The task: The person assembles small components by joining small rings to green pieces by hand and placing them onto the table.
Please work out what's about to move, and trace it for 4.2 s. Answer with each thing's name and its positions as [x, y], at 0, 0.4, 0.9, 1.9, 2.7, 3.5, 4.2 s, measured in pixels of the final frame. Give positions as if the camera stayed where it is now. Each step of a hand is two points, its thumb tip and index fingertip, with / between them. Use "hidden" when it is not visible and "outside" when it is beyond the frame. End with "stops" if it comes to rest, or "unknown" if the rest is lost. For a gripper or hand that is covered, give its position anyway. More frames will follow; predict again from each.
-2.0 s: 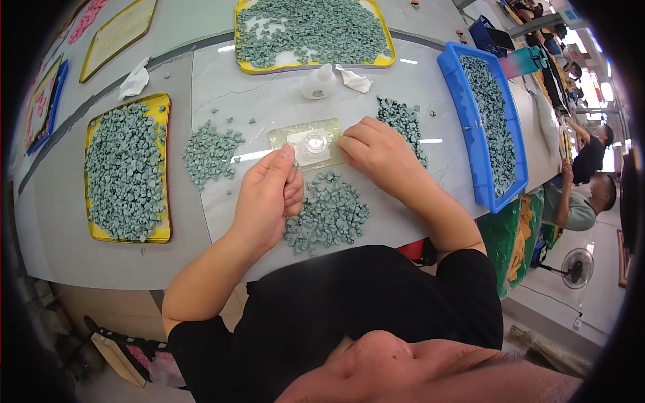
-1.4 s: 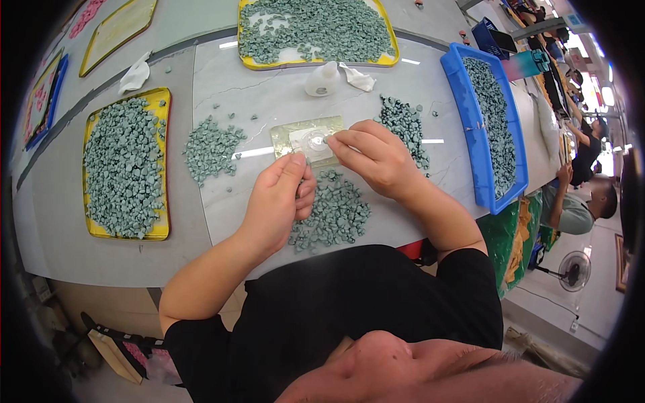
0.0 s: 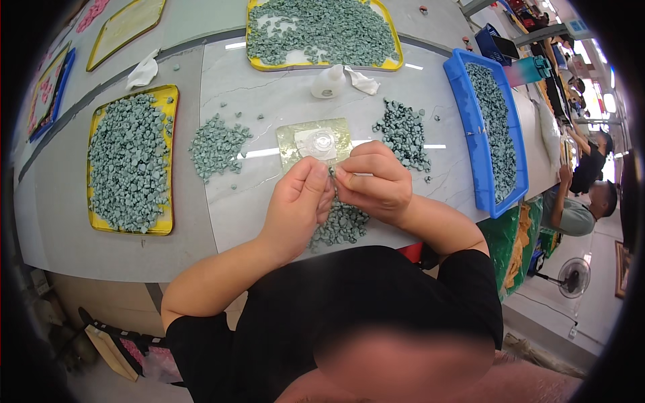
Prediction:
small dark green ring: [333, 169] [335, 165] [335, 143] [329, 137] [339, 136] [355, 156] [363, 150]
small pale green piece: [330, 171] [332, 166] [332, 143] [326, 137] [337, 136] [353, 155] [360, 148]
left hand: [321, 163]/[324, 186] [323, 162]/[326, 179] [325, 138]/[326, 160] [322, 129]/[322, 152] [322, 129]/[320, 153] [345, 149]/[343, 167] [354, 152]/[353, 162]

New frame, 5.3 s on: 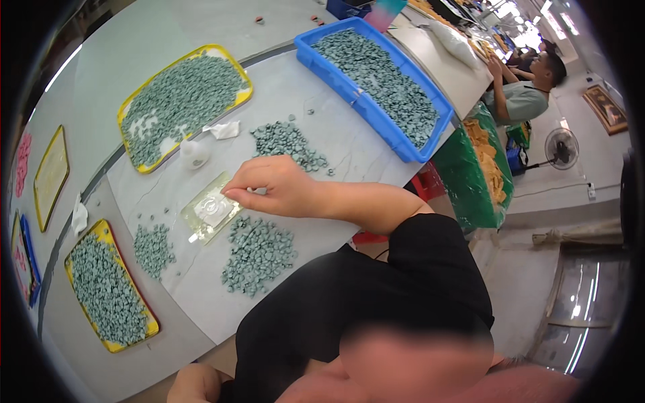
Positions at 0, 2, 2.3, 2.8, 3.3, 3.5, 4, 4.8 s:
right hand: [234, 198]/[231, 194] [232, 220]/[232, 215] [237, 215]/[238, 212] [243, 208]/[242, 206] [234, 216]/[231, 212] [230, 213]/[226, 210] [225, 213]/[226, 209] [227, 180]/[222, 177]

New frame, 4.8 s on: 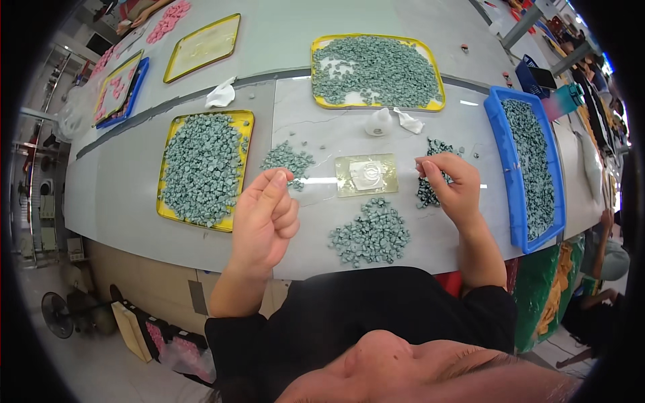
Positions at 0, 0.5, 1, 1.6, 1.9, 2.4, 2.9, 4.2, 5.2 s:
small dark green ring: hidden hidden hidden hidden hidden [385, 168] [372, 170] [366, 187] hidden
small pale green piece: hidden hidden hidden hidden hidden hidden [350, 173] [363, 188] hidden
handful of pale green pieces: hidden hidden hidden [321, 185] [328, 188] [332, 196] [335, 201] hidden hidden
left hand: [277, 176]/[287, 178] [322, 137]/[322, 149] [327, 155]/[348, 168] [325, 158]/[333, 158] [338, 164]/[349, 161] [341, 165]/[349, 167] [343, 167]/[346, 170] [356, 180]/[359, 196] [368, 191]/[367, 200]
right hand: [425, 167]/[422, 162] [432, 161]/[431, 155] [420, 166]/[424, 161] [407, 161]/[406, 155] [395, 177]/[394, 171] [394, 178]/[390, 168] [391, 187]/[378, 169] [372, 201]/[371, 191] [421, 160]/[418, 154]

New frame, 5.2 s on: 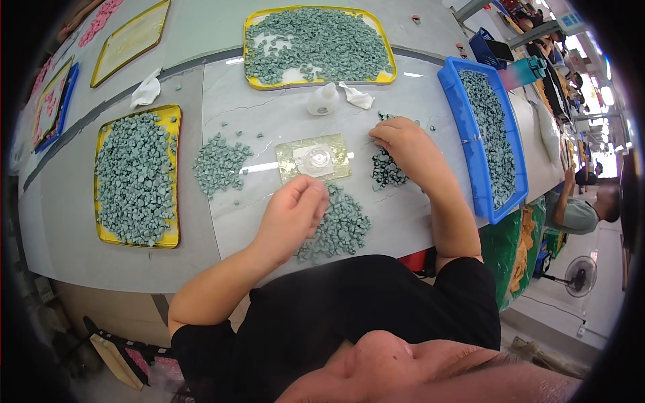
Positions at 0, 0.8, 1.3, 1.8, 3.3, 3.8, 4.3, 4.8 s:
small dark green ring: hidden hidden hidden [345, 154] [325, 153] [328, 157] [322, 168] [322, 183]
small pale green piece: hidden hidden hidden hidden [302, 163] [307, 170] [313, 177] [319, 184]
left hand: [323, 186]/[324, 197] [284, 159]/[298, 162] [283, 158]/[295, 157] [292, 163]/[301, 156] [294, 162]/[297, 165] [295, 160]/[300, 177] [305, 166]/[312, 181] [309, 176]/[313, 190]
right hand: [381, 141]/[377, 134] [348, 155]/[344, 146] [348, 164]/[340, 154] [353, 160]/[347, 149] [347, 169]/[333, 149] [339, 167]/[330, 154] [334, 176]/[327, 163] [331, 196]/[329, 183]

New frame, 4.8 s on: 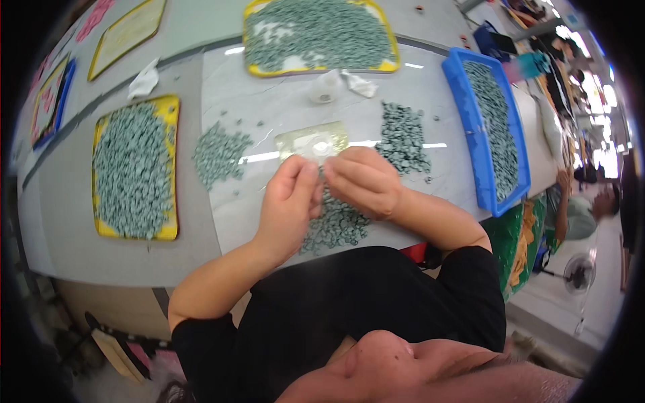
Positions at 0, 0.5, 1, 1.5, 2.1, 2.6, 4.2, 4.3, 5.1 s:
small dark green ring: [322, 171] [340, 182] hidden hidden hidden hidden hidden hidden hidden
small pale green piece: [319, 172] [338, 182] hidden hidden hidden hidden hidden hidden hidden
left hand: [310, 164]/[313, 178] [328, 173]/[328, 191] [335, 186]/[329, 207] [304, 158]/[311, 157] [312, 165]/[319, 161] [317, 174]/[322, 173] [326, 180]/[330, 186] [326, 181]/[330, 187] [334, 185]/[339, 187]
right hand: [332, 184]/[330, 171] [355, 199]/[354, 183] [390, 156]/[381, 146] [403, 122]/[396, 117] [396, 133]/[399, 128] [383, 142]/[381, 130] [346, 185]/[339, 174] [345, 186]/[338, 176] [358, 200]/[357, 187]

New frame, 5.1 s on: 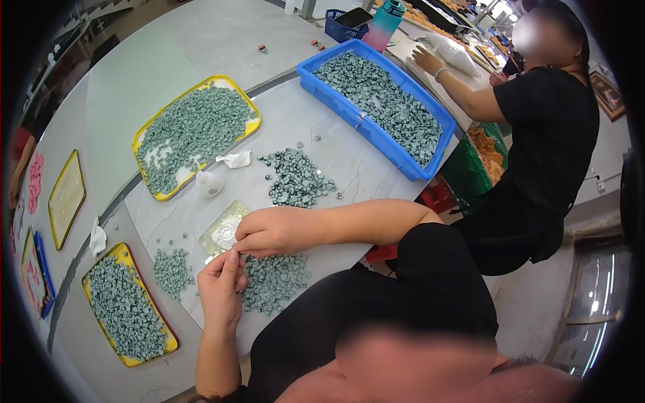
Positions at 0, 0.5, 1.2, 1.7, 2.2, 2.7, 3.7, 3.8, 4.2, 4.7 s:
small dark green ring: hidden hidden [225, 236] [226, 237] [227, 238] [229, 239] [228, 239] [230, 239] [241, 240] [247, 232]
left hand: [233, 254]/[241, 252] [214, 249]/[225, 250] [230, 292]/[224, 286] [238, 290]/[233, 288] [240, 292]/[231, 292] [232, 285]/[224, 280] [189, 293]/[195, 302] [191, 287]/[199, 295] [148, 304]/[159, 292] outside
right hand: [251, 256]/[242, 249] [247, 242]/[235, 239] [238, 232]/[225, 232] unknown

